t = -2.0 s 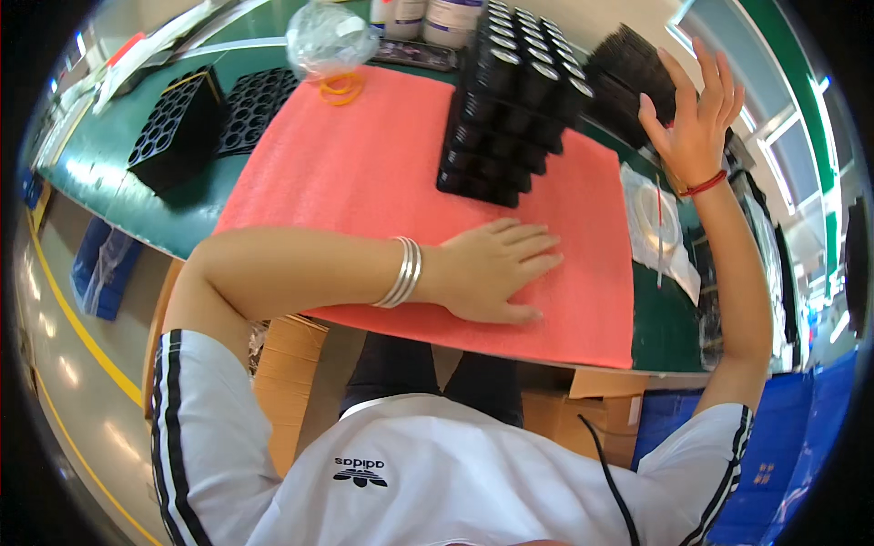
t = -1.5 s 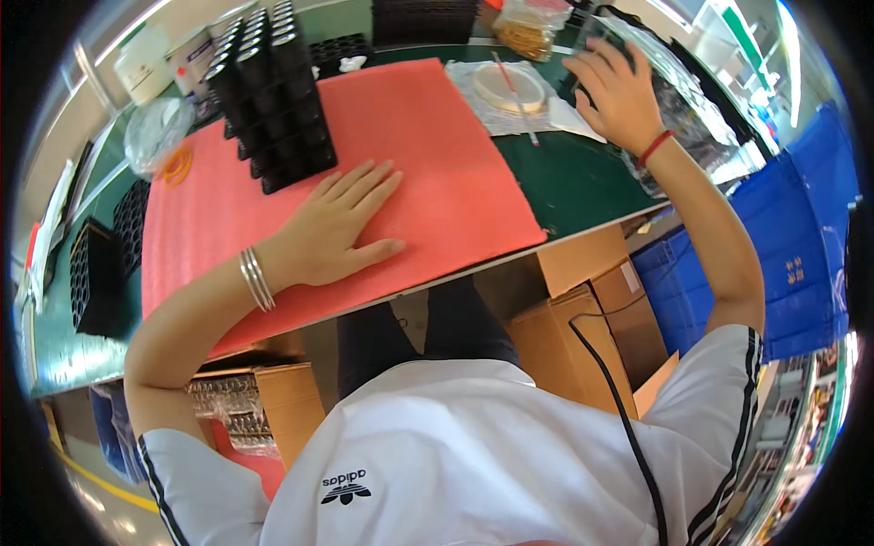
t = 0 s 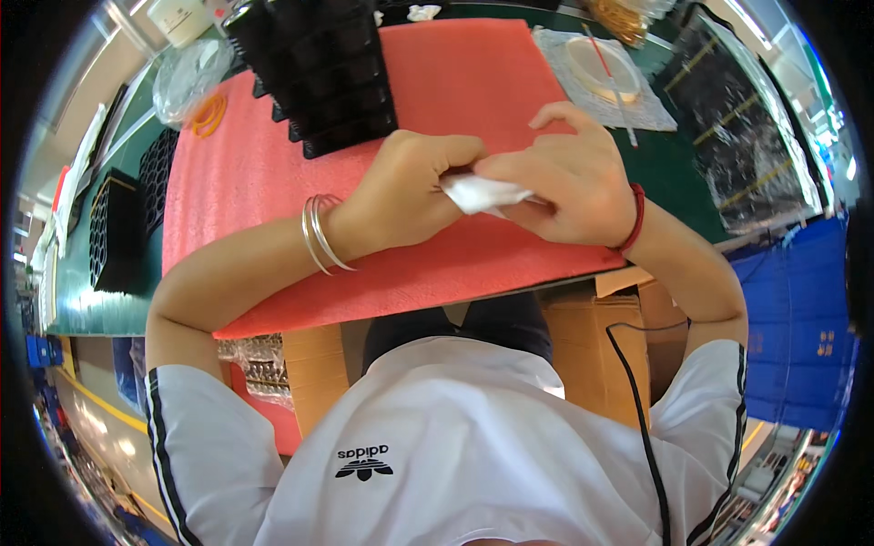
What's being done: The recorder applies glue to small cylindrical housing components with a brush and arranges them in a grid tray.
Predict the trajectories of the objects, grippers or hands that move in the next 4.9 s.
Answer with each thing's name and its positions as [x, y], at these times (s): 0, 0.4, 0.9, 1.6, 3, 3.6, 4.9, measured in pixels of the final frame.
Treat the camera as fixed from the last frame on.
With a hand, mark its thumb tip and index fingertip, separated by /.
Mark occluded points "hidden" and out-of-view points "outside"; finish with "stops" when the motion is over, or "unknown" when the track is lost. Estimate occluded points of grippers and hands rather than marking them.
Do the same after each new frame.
white folded tissue: [483, 194] [501, 190] [510, 188] [512, 129] [509, 153] [511, 179] [549, 168]
left hand: [478, 189]/[482, 180] [497, 191]/[475, 200] [482, 190]/[496, 180] [491, 179]/[494, 165] [501, 188]/[507, 170] [487, 209]/[484, 203] [527, 192]/[508, 190]
right hand: [504, 199]/[497, 174] [510, 181]/[510, 178] [533, 172]/[530, 185] [545, 119]/[511, 136] [527, 180]/[507, 138] [513, 192]/[498, 189] [556, 171]/[536, 173]

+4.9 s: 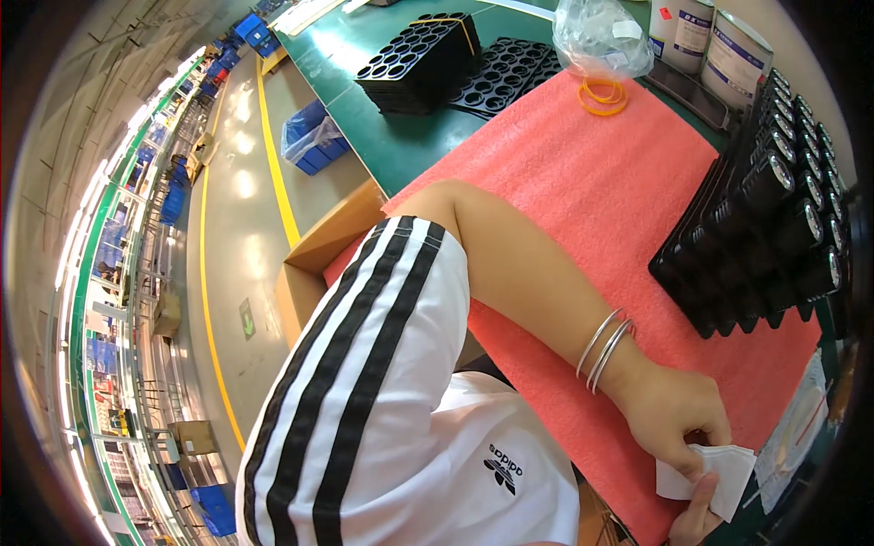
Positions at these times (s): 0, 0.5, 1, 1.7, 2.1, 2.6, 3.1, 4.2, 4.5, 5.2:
white folded tissue: [713, 475] [715, 476] [734, 476] [747, 448] [744, 450] [744, 447] [745, 441] [747, 449] [748, 449] hidden
black perforated grid tray: [505, 75] [505, 75] [505, 75] [509, 69] [505, 71] outside [781, 96] [791, 157] [791, 150] [791, 150]
left hand: [691, 483]/[689, 459] [696, 473]/[690, 460] [677, 464]/[677, 450] [532, 65]/[500, 52] [521, 68]/[494, 62] unknown
right hand: [712, 474]/[707, 456] [718, 479]/[724, 449] [745, 481]/[758, 452] [755, 459]/[772, 427] [748, 462]/[765, 431] [748, 454]/[750, 430] [748, 448]/[746, 425] [755, 456]/[762, 433] [754, 457]/[765, 432] unknown

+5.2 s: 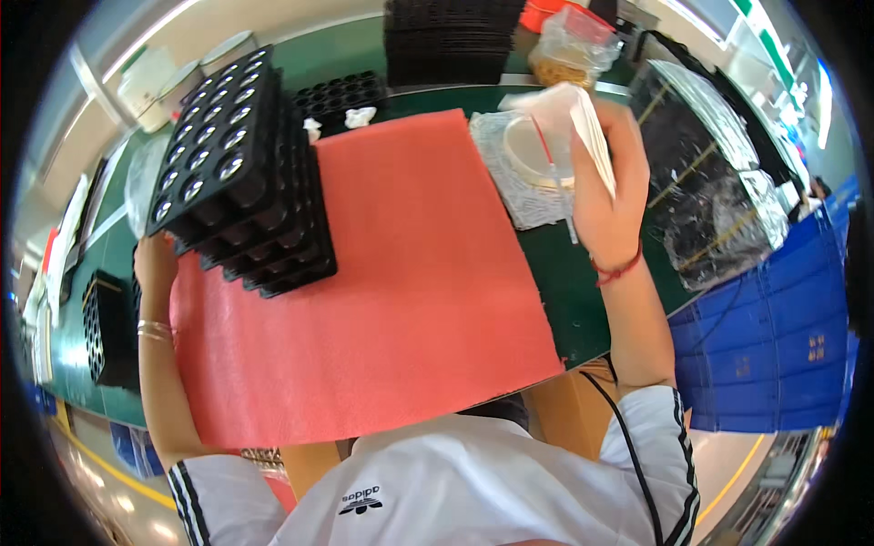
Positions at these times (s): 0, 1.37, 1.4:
orange rubber band: hidden [420, 355] [410, 337]
left hand: [167, 237]/[165, 237] [313, 366]/[308, 366] [333, 360]/[330, 360]
right hand: [577, 142]/[578, 115] [513, 198]/[503, 164] [458, 244]/[436, 212]

